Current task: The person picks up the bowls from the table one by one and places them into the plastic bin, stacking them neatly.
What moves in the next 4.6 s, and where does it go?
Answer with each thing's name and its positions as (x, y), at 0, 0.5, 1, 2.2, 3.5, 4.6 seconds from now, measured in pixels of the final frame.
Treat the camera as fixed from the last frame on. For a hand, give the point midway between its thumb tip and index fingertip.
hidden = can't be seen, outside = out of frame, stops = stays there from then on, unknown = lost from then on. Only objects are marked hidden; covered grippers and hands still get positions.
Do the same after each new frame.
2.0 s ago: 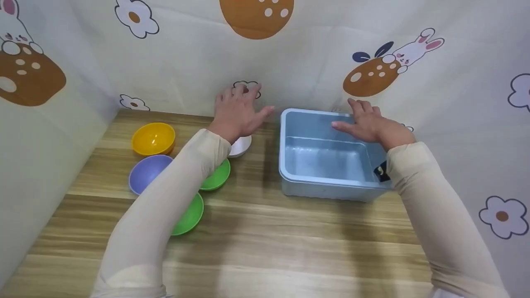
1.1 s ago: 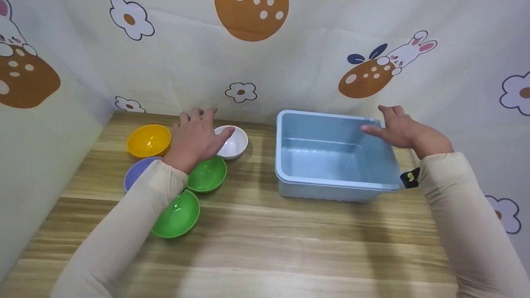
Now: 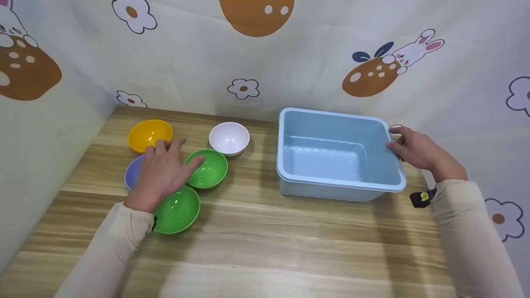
small green bowl: (205, 169) (205, 169) (205, 169) (206, 168) (215, 144) (259, 121)
left hand: (191, 150) (199, 159) (209, 162) (207, 169) (216, 146) (259, 125)

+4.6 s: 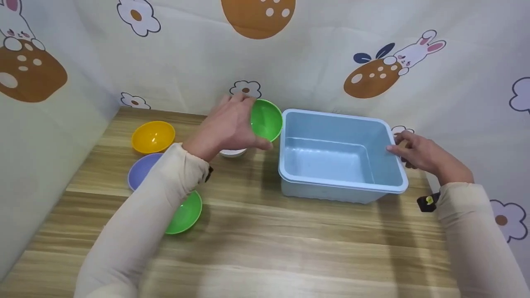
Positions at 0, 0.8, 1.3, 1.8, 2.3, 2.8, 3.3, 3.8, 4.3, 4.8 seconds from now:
small green bowl: (260, 122) (294, 115) (313, 115) (320, 120) (330, 124) (341, 127) (343, 130) (341, 138) (343, 142) (341, 148)
left hand: (261, 126) (297, 121) (317, 121) (324, 124) (333, 127) (343, 130) (346, 135) (345, 144) (346, 148) (343, 155)

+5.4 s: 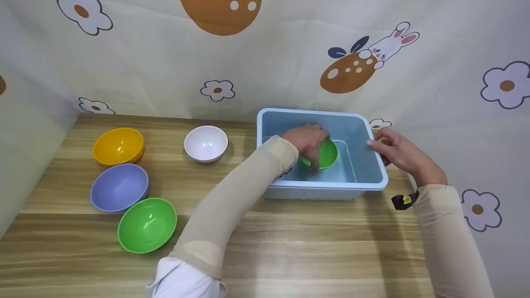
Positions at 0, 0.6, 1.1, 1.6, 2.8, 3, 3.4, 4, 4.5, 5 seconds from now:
left hand: (321, 158) (316, 161) (312, 162) (311, 162) (330, 139) (330, 130) (321, 118) (274, 97) (237, 101) (223, 112)

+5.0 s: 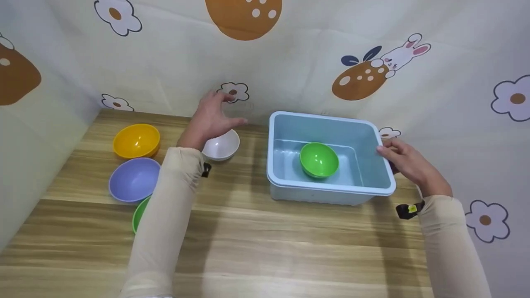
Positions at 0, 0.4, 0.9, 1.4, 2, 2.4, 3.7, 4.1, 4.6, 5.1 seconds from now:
small white bowl: (219, 144) (219, 144) (219, 144) (220, 142) (220, 143) (218, 141) (234, 122) (242, 115) (252, 108) (267, 104)
left hand: (238, 112) (232, 123) (227, 133) (227, 140) (226, 144) (225, 142) (240, 123) (248, 116) (258, 109) (273, 105)

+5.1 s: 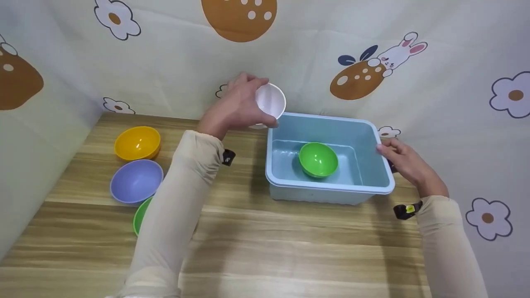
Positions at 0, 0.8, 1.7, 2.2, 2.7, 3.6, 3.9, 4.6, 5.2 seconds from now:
small white bowl: (264, 104) (291, 105) (309, 113) (317, 118) (324, 124) (333, 131) (334, 136) (330, 146) (324, 153)
left hand: (271, 105) (299, 106) (318, 115) (325, 120) (331, 126) (341, 135) (342, 140) (337, 152) (331, 160)

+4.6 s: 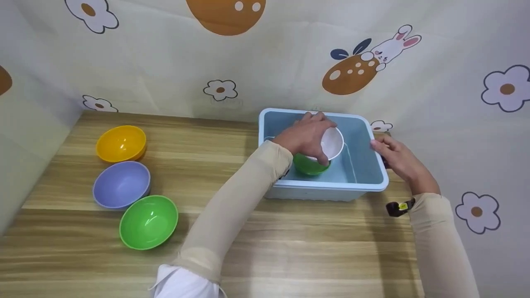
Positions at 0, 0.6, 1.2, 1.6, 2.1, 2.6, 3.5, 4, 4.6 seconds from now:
small white bowl: (324, 143) (318, 151) (316, 153) (314, 155) (313, 156) (312, 157) (308, 156) stops
left hand: (330, 149) (325, 157) (320, 157) (314, 161) (316, 161) (316, 162) (325, 139) (319, 121) (300, 116)

